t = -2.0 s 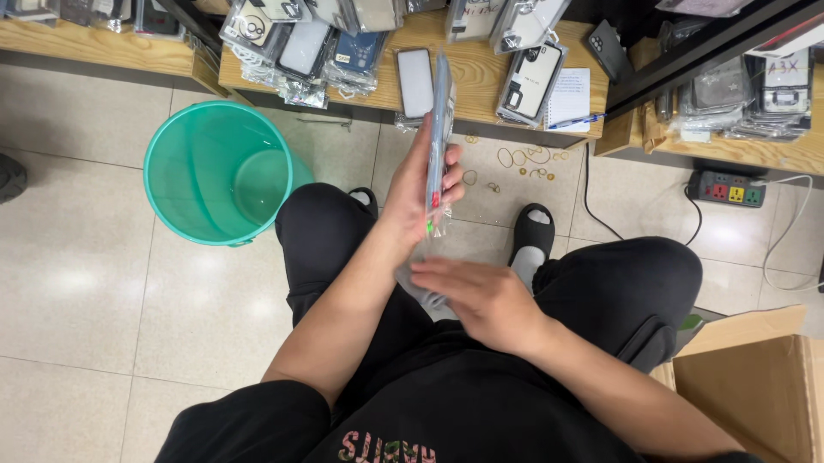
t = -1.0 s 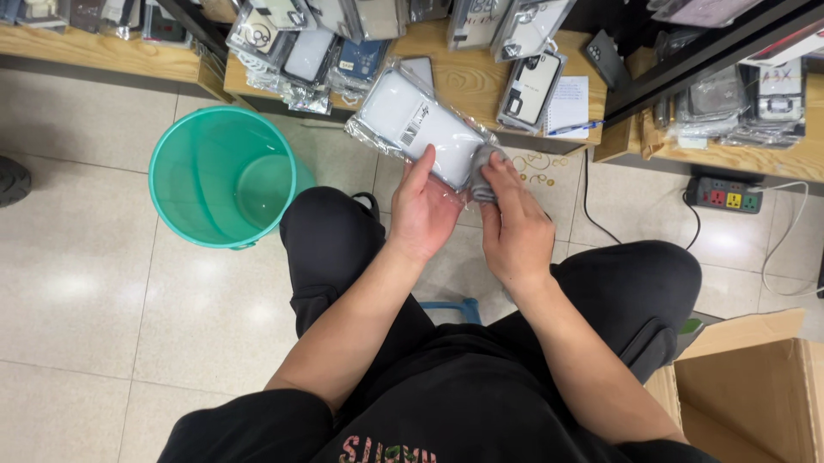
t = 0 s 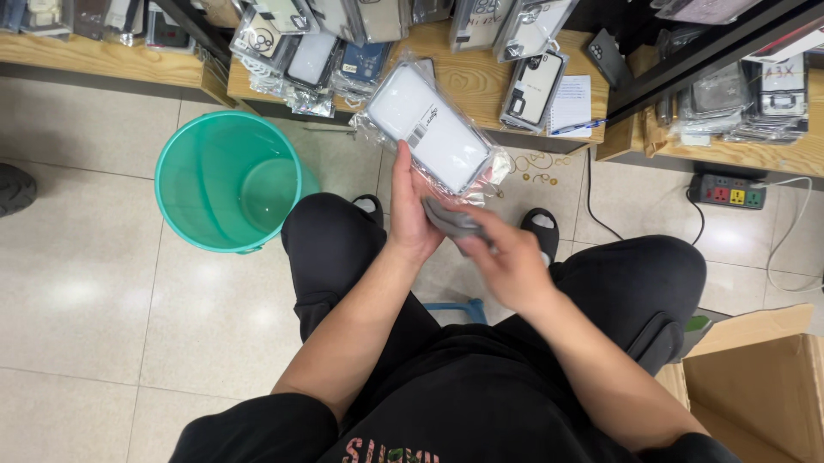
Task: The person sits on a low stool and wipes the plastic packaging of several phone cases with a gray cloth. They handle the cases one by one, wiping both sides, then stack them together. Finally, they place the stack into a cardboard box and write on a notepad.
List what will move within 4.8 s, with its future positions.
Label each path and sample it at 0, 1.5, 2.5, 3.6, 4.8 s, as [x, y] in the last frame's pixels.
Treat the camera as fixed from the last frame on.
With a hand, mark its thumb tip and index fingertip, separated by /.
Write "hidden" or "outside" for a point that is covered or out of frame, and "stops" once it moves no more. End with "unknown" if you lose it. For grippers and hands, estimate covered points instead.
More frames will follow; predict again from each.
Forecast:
gray cloth: [453, 223] [557, 218] [582, 286] [516, 282] [504, 282]
bagged blue-edged phone case marked A94: [429, 130] [499, 175] [570, 189] [548, 89] [549, 88]
left hand: [403, 143]/[443, 127] [455, 143]/[499, 133] [574, 211]/[576, 204] [522, 139]/[532, 104] [545, 112]/[518, 115]
right hand: [461, 247]/[456, 216] [564, 237]/[548, 197] [584, 303]/[559, 292] [540, 285]/[513, 288] [523, 286]/[506, 288]

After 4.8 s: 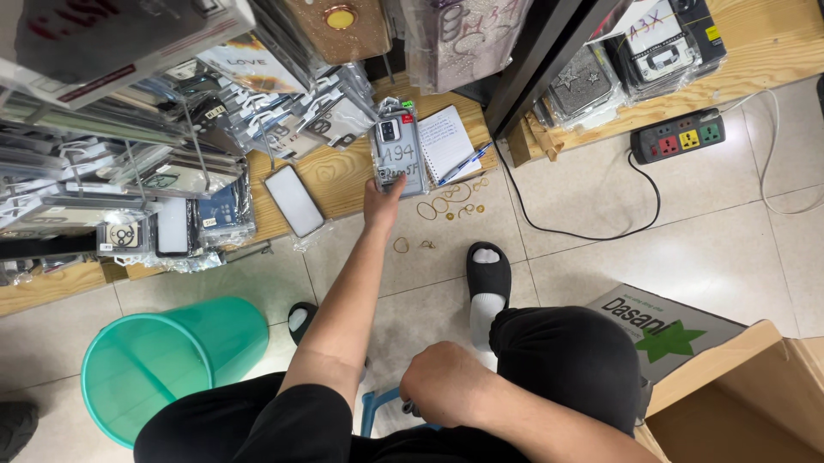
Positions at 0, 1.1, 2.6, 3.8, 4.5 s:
gray cloth: [411, 406] [409, 402] [574, 383] [487, 439] outside
bagged white phone case with LV pattern: [295, 201] [295, 201] [417, 307] [389, 359] [405, 329]
left hand: [408, 178]/[391, 183] [378, 178]/[372, 178] [445, 366]/[440, 327] [416, 391]/[416, 381] [416, 366]/[429, 357]
right hand: [430, 405]/[417, 410] [429, 404]/[426, 409] [596, 394]/[595, 361] [495, 462]/[499, 424] outside

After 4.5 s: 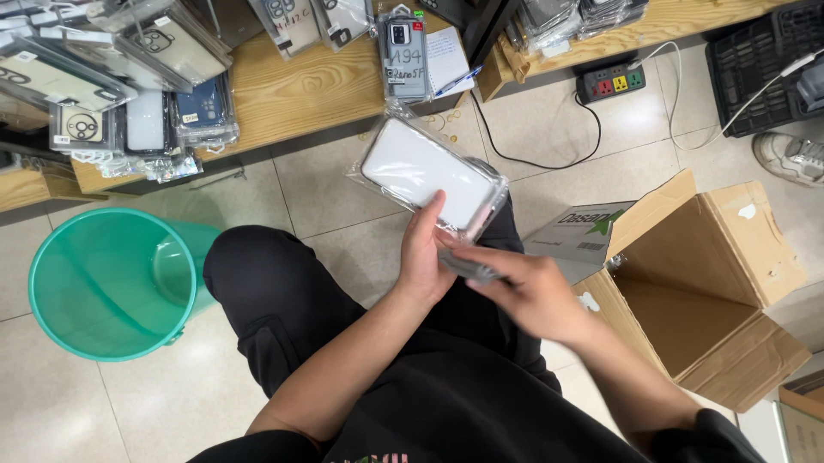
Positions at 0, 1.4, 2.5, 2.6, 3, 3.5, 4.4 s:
gray cloth: [467, 266] [457, 221] [497, 183] [495, 196] [510, 265] [513, 165] [550, 183]
bagged white phone case with LV pattern: [429, 176] [446, 195] [466, 236] [465, 238] [463, 240] [479, 244] [480, 243]
left hand: [443, 202]/[450, 201] [433, 193]/[457, 188] [463, 193]/[452, 189] [458, 196]/[449, 195] [459, 203]/[447, 206] stops
right hand: [471, 288]/[456, 259] [455, 258]/[446, 225] [507, 211]/[486, 195] [506, 226]/[484, 214] [515, 298]/[491, 290] [508, 174]/[520, 131] [534, 203]/[542, 162]

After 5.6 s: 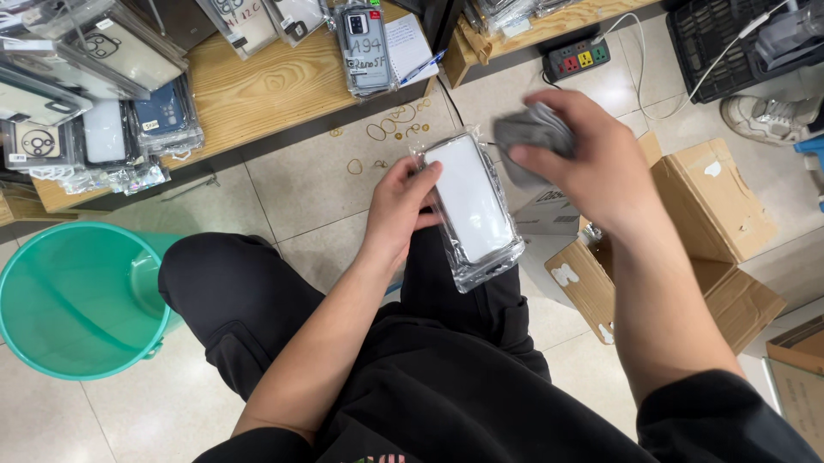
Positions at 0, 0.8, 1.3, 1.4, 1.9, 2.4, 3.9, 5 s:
gray cloth: [532, 143] [470, 211] [480, 166] [457, 152] [464, 219] [535, 254] [501, 291] [489, 223]
bagged white phone case with LV pattern: [471, 205] [458, 215] [462, 222] [461, 220] [451, 213] [457, 215] [453, 216] [448, 238]
left hand: [440, 173]/[438, 174] [439, 166]/[435, 162] [449, 166]/[447, 166] [441, 163]/[443, 163] [428, 158]/[428, 164] [431, 163]/[435, 167] [438, 171]/[446, 173] [447, 248]/[458, 210]
right hand: [520, 161]/[529, 108] [496, 216]/[458, 217] [501, 181]/[478, 161] [474, 166]/[456, 139] [476, 253]/[457, 239] [550, 224]/[525, 239] [532, 288]/[482, 304] [500, 226]/[473, 208]

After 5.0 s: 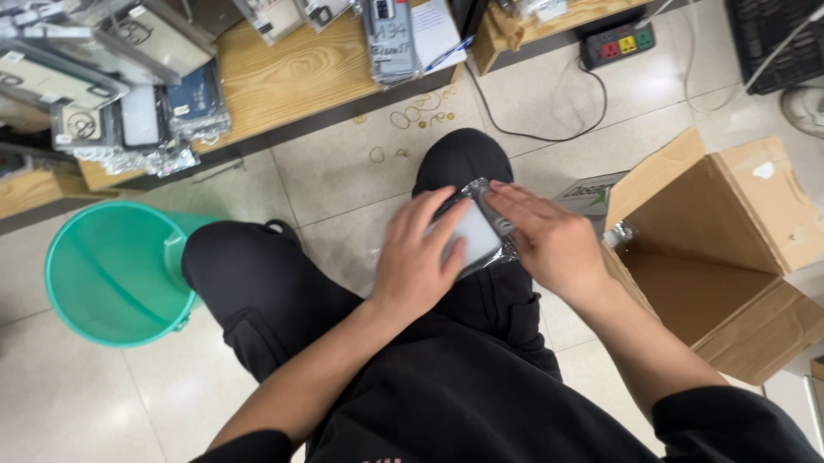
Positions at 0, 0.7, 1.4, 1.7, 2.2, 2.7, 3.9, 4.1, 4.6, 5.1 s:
gray cloth: [505, 221] [507, 246] [491, 195] [529, 280] [563, 196] [552, 172] [512, 166] [520, 172] [473, 183] [464, 179]
bagged white phone case with LV pattern: [461, 235] [443, 236] [450, 242] [452, 235] [441, 241] [440, 226] [457, 233] [451, 234] [452, 237] [450, 240]
left hand: [460, 245]/[472, 208] [476, 242]/[477, 196] [479, 241]/[473, 200] [475, 242]/[474, 198] [452, 217]/[434, 160] [463, 192]/[430, 157] [498, 257]/[466, 170] [487, 258]/[457, 171] [490, 259]/[457, 168] [491, 267]/[453, 152]
right hand: [516, 225]/[488, 205] [527, 259]/[496, 242] [509, 216]/[482, 196] [549, 293]/[521, 278] [566, 220]/[555, 183] [546, 191]/[548, 156] [514, 187]/[508, 156] [520, 193]/[517, 161] [487, 204]/[466, 196] [486, 200]/[456, 188]

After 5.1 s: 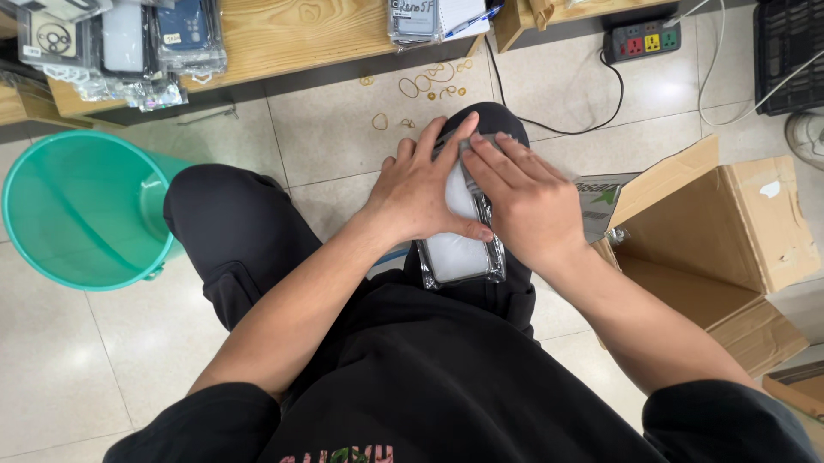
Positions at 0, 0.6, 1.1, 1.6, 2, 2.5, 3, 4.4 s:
gray cloth: [483, 152] [500, 211] [514, 297] [576, 243] [498, 173] [473, 119] [496, 276] [458, 166]
bagged white phone case with LV pattern: [457, 216] [450, 226] [449, 234] [460, 238] [480, 219] [465, 187] [456, 191] [470, 194]
left hand: [496, 249]/[473, 122] [477, 267]/[469, 128] [490, 213]/[458, 126] [439, 134]/[457, 98] [453, 168]/[448, 110] [452, 117]/[459, 132] [439, 120]/[457, 124] [434, 117]/[464, 114]
right hand: [503, 178]/[472, 160] [510, 246]/[482, 232] [531, 328]/[495, 310] [573, 273]/[580, 228] [513, 194]/[492, 167] [475, 159]/[455, 131] [523, 276]/[486, 266] [478, 199]/[452, 178]

